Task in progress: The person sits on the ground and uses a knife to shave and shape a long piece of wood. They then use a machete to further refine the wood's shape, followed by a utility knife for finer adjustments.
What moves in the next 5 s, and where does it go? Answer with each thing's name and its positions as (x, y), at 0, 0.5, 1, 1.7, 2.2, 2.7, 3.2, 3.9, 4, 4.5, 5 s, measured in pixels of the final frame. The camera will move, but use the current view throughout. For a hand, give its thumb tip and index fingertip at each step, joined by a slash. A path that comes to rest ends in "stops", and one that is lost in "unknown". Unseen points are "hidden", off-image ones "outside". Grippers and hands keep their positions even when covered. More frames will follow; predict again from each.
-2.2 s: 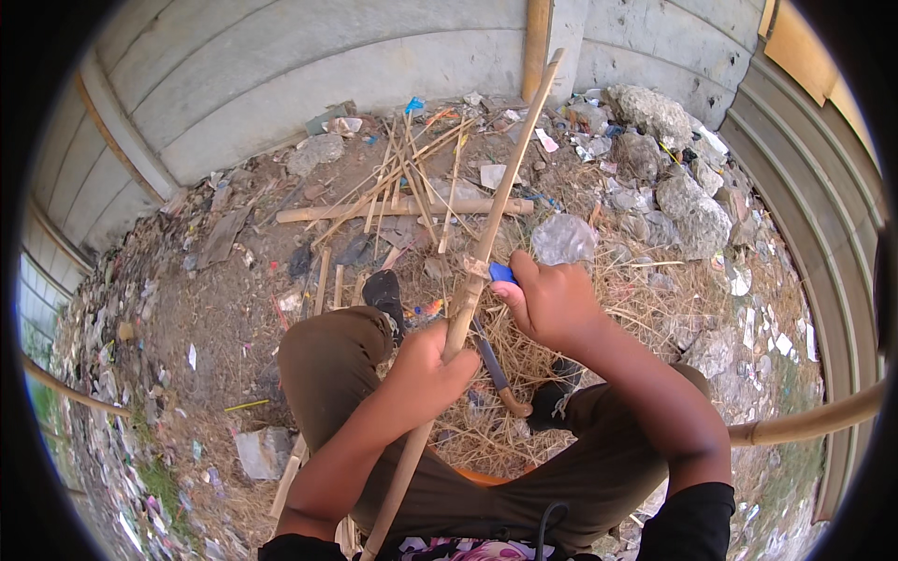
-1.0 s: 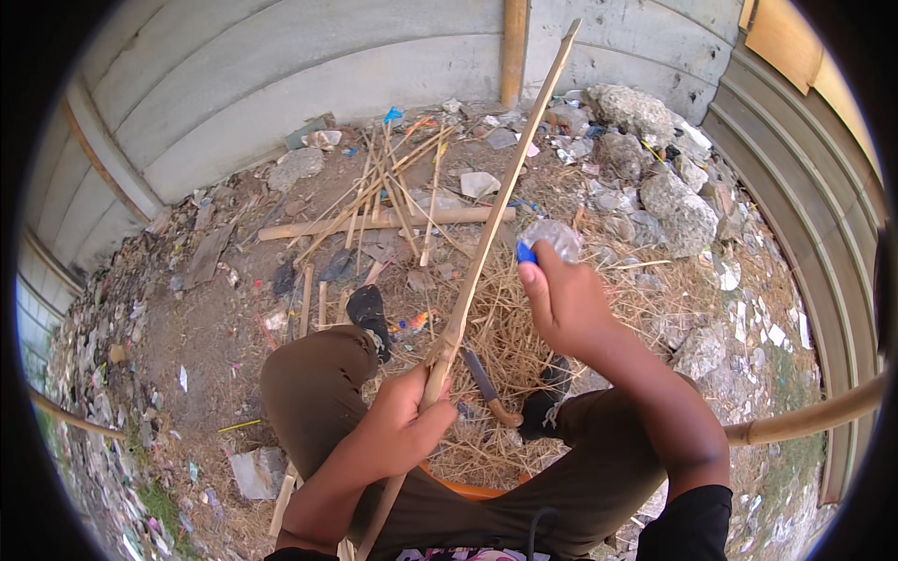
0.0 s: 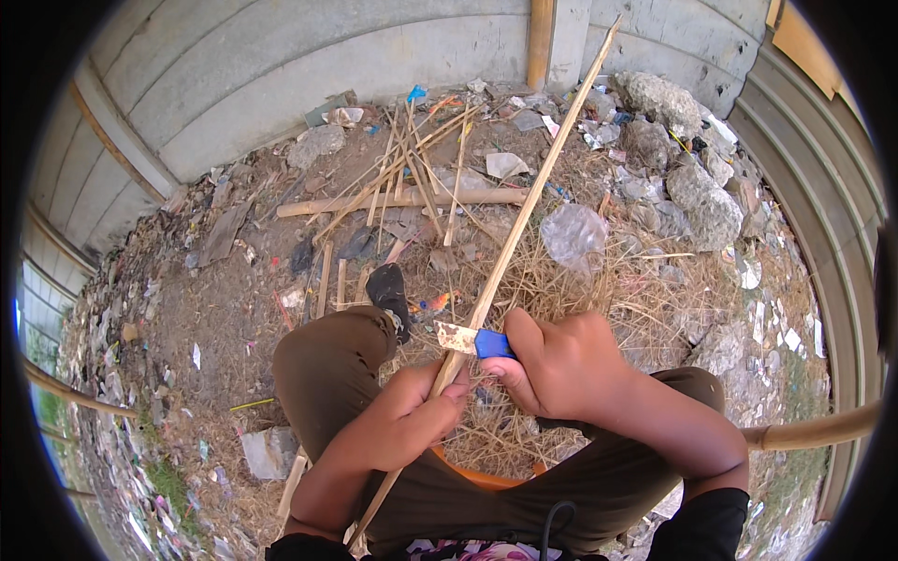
long split bamboo strip: (477, 320) (482, 323) (483, 322) (488, 321) (516, 345) (494, 317) (490, 315) (488, 324) (490, 327) (506, 338) (496, 332)
blue-handled utility knife: (492, 345) (546, 250) (526, 276) (555, 235) (710, 182) (516, 282) (530, 261) (546, 230) (557, 211) (623, 156) (571, 225)
left hand: (459, 407)/(455, 403) (467, 398)/(458, 411) (461, 395)/(456, 407) (458, 398)/(453, 408) (474, 441)/(467, 441) (482, 372)/(488, 376) (469, 379)/(468, 387) (464, 396)/(457, 404) (465, 399)/(456, 407) (464, 426)/(456, 428) (462, 403)/(460, 401)
right hand: (488, 365)/(531, 348) (536, 277)/(570, 279) (525, 294)/(557, 287) (550, 253)/(584, 248) (711, 180)/(694, 208) (513, 300)/(540, 295) (520, 281)/(558, 275) (539, 242)/(575, 238) (551, 220)/(584, 222) (621, 163)/(642, 178) (670, 156)/(656, 201)

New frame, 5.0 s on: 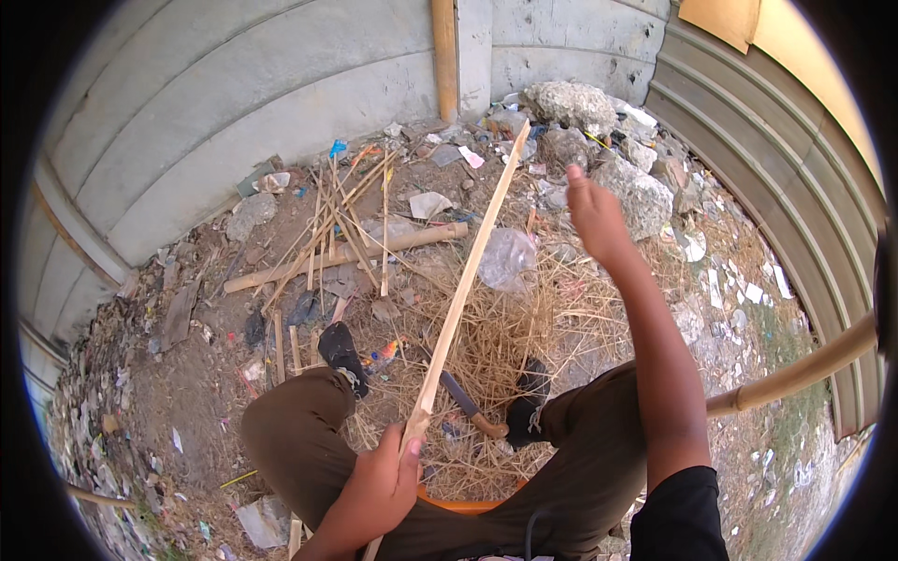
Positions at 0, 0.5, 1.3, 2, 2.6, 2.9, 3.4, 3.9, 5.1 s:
long split bamboo strip: (434, 372) (412, 381) (426, 414) (410, 454) (402, 467) (399, 478) (391, 472) (387, 378) (419, 397)
blue-handled utility knife: (485, 257) (426, 365) (474, 295) (480, 277) (465, 316) (470, 326) (449, 318) (422, 327) (469, 267)
left hand: (415, 441)/(416, 440) (407, 431)/(421, 437) (416, 476)/(404, 480) (386, 553)/(381, 533) outside/(376, 543) (384, 557)/(377, 541) (379, 556)/(370, 541) (390, 406)/(379, 405) (426, 433)/(415, 434)
right hand: (573, 167)/(570, 212) (423, 382)/(457, 369) (470, 307)/(501, 308) (475, 288)/(504, 280) (463, 324)/(488, 317) (458, 343)/(472, 349) (450, 330)/(467, 327) (422, 338)/(446, 337) (468, 268)/(486, 293)

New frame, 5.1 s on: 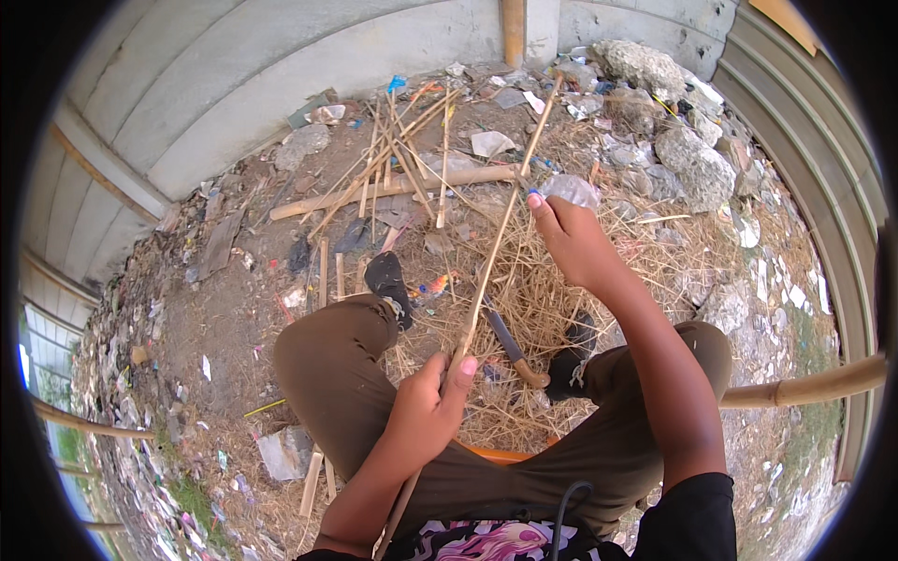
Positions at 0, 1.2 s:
long split bamboo strip: (469, 330) (449, 320)
blue-handled utility knife: (535, 198) (465, 281)
left hand: (472, 369)/(459, 369) (431, 353)/(464, 373)
right hand: (535, 197)/(548, 229) (470, 294)/(479, 308)

